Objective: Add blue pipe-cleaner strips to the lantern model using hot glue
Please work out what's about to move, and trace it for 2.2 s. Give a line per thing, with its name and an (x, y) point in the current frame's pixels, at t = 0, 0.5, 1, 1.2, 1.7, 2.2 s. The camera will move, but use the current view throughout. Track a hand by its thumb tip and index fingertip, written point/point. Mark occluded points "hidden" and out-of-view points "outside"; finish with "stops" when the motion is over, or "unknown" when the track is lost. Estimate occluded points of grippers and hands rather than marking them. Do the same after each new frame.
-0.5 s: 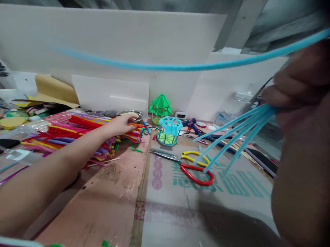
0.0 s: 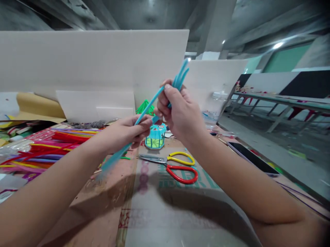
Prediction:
bunch of light blue pipe cleaners: (162, 110) (112, 127) (100, 134) stops
single light blue pipe cleaner: (137, 123) (159, 130) (178, 135) (207, 131) (215, 138) (196, 144)
left hand: (156, 120)/(158, 128) (122, 121)/(116, 127) (182, 141)/(181, 150) (170, 143)/(166, 152) (158, 145)/(154, 150) (162, 148)/(161, 152)
right hand: (161, 78)/(157, 87) (180, 107)/(178, 106) (182, 112)/(172, 116) (221, 97)/(204, 99) (194, 125)/(189, 124) (178, 140)/(176, 141)

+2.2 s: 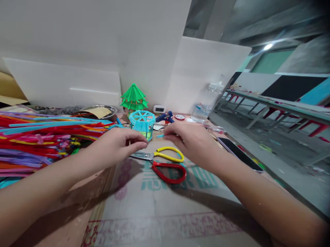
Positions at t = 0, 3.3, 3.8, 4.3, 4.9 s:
bunch of light blue pipe cleaners: (59, 123) (59, 123) (59, 123) (59, 123) (55, 100)
brown cardboard piece: (97, 112) hidden (108, 95) stops
bundle of red and orange pipe cleaners: (57, 129) (57, 129) (57, 129) (59, 129) (56, 105)

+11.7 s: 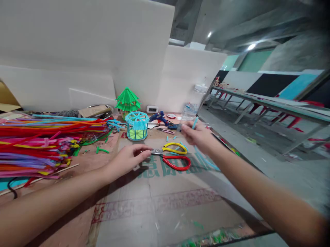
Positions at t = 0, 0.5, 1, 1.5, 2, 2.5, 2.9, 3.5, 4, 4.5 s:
single light blue pipe cleaner: (199, 141) (164, 148) (163, 147) (178, 154) (182, 154) stops
small clear ruler: (154, 152) (146, 147) (151, 151) stops
left hand: (151, 152)/(152, 152) (146, 143)/(144, 146) (148, 152)/(149, 153) (146, 148)/(149, 147) (147, 149)/(150, 150) (147, 150)/(150, 148) (147, 149)/(151, 150) (146, 150)/(151, 147) (147, 147)/(149, 152) (146, 148)/(149, 151)
right hand: (180, 124)/(182, 131) (150, 144)/(152, 144) (155, 147)/(149, 144) (156, 147)/(150, 146) (153, 150)/(152, 151) (153, 148)/(153, 150) (154, 148)/(154, 150) (156, 147)/(156, 150) (154, 148)/(153, 150) (152, 149)/(154, 150)

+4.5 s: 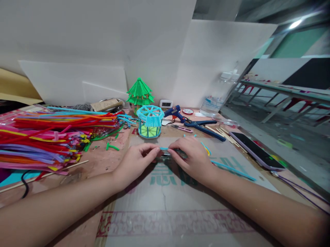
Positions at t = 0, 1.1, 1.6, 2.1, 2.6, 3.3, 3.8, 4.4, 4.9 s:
single light blue pipe cleaner: (209, 161) (210, 163) (210, 162) (212, 169) (188, 141) (201, 148) (207, 160) (189, 152) (182, 148)
left hand: (160, 148)/(163, 152) (162, 152)/(166, 150) (164, 151)/(164, 153) (162, 144)/(158, 152) (158, 140)/(156, 149) (160, 144)/(159, 152) (160, 146)/(161, 152) (163, 150)/(162, 149) (162, 148)/(161, 147)
right hand: (168, 150)/(170, 151) (171, 148)/(171, 151) (168, 150)/(169, 152) (184, 138)/(180, 143) (189, 143)/(180, 135) (167, 150)/(163, 145) (167, 147)/(166, 148) (170, 146)/(163, 144) (170, 146)/(163, 146)

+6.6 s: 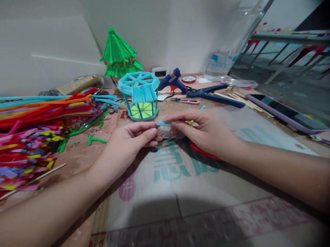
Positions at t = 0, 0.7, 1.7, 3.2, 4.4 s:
single light blue pipe cleaner: (180, 123) (182, 125) (216, 117) (179, 129) (181, 125)
left hand: (161, 129)/(160, 125) (162, 130)/(162, 127) (164, 128)/(162, 133) (162, 128)/(158, 134) (157, 139)/(159, 122)
right hand: (172, 122)/(162, 123) (175, 126)/(158, 126) (173, 129)/(155, 129) (177, 127)/(175, 131) (184, 125)/(183, 127)

